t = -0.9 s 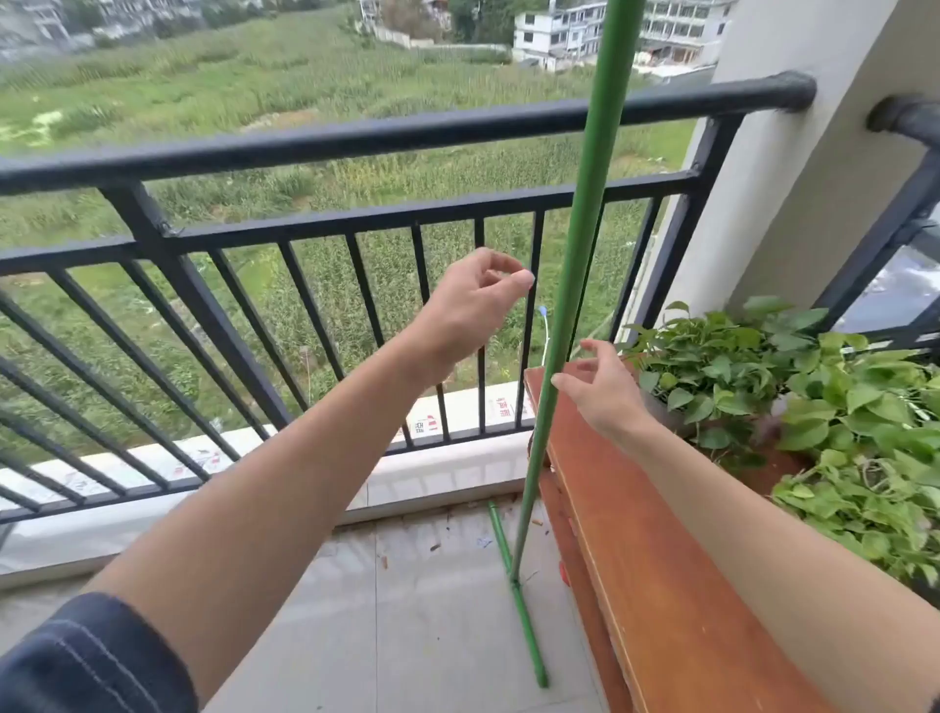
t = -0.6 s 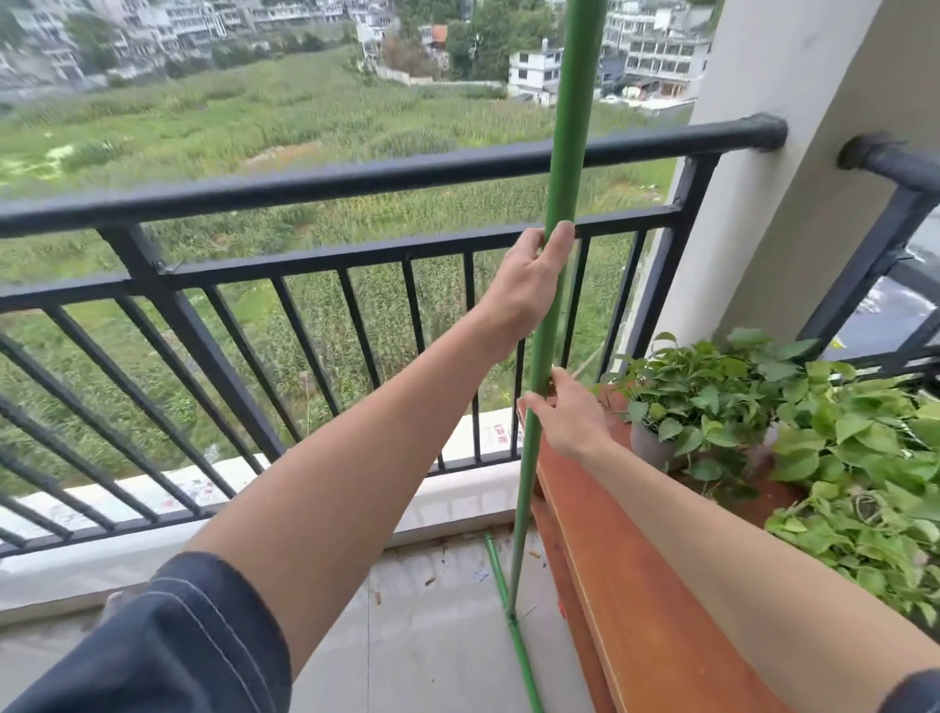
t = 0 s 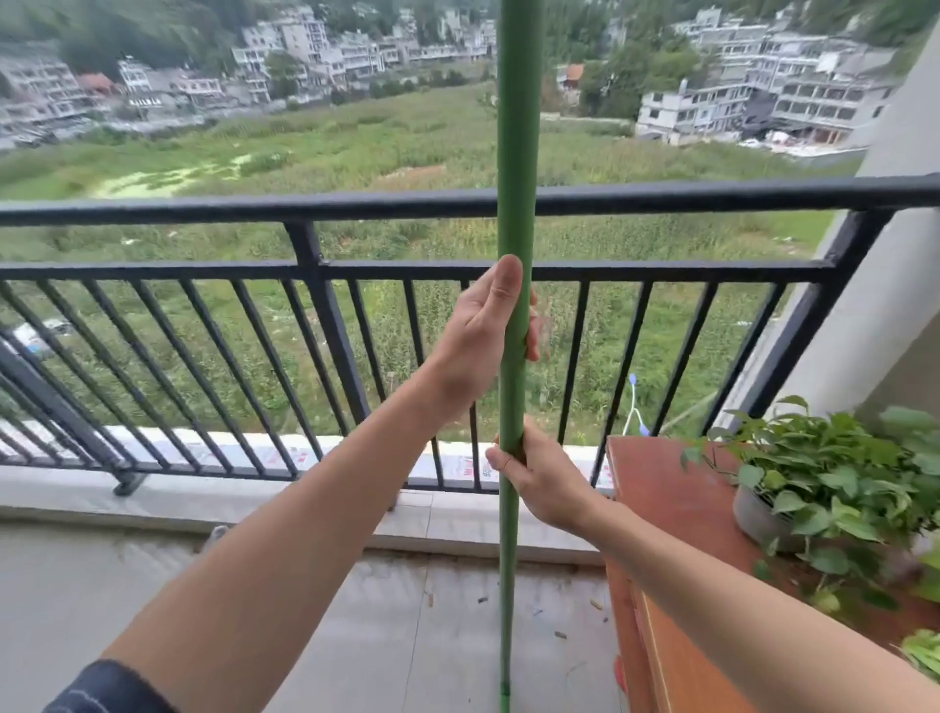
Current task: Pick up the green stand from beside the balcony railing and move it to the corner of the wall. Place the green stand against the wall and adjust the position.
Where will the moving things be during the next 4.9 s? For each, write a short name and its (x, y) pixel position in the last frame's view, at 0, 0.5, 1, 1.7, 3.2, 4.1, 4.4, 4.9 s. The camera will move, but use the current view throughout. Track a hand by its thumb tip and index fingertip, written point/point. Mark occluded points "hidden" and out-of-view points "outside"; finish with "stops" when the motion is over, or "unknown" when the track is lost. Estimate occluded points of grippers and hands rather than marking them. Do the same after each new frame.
green pipe stand: (513, 368) (285, 376) (78, 408) outside outside outside stops
left hand: (520, 256)/(538, 301) (189, 261)/(258, 304) outside/(26, 332) outside outside outside outside outside
right hand: (488, 449)/(505, 453) (273, 455)/(293, 453) (87, 486)/(109, 480) outside outside outside outside outside

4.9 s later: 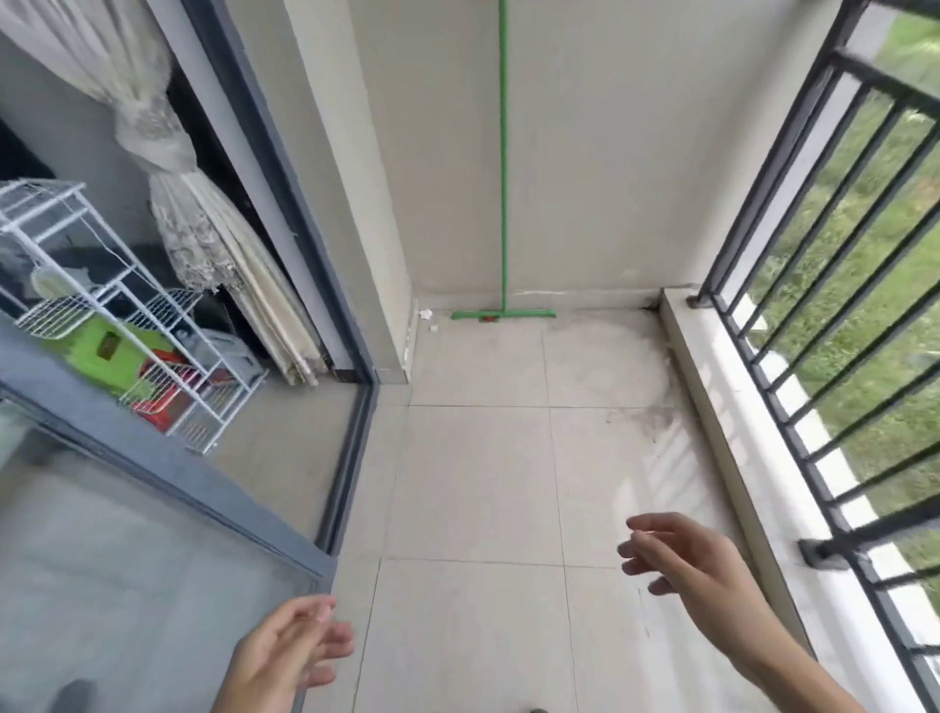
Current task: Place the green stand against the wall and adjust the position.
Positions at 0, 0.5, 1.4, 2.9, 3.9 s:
green pipe stand: (504, 154) (504, 154) (504, 154) (591, 37) (691, 34)
left hand: (327, 614)/(341, 611) (350, 324)/(359, 326) (426, 124)/(431, 131) outside outside
right hand: (638, 535)/(627, 532) (543, 305)/(538, 302) (523, 126)/(520, 126) (575, 82)/(583, 91) (671, 75)/(677, 83)

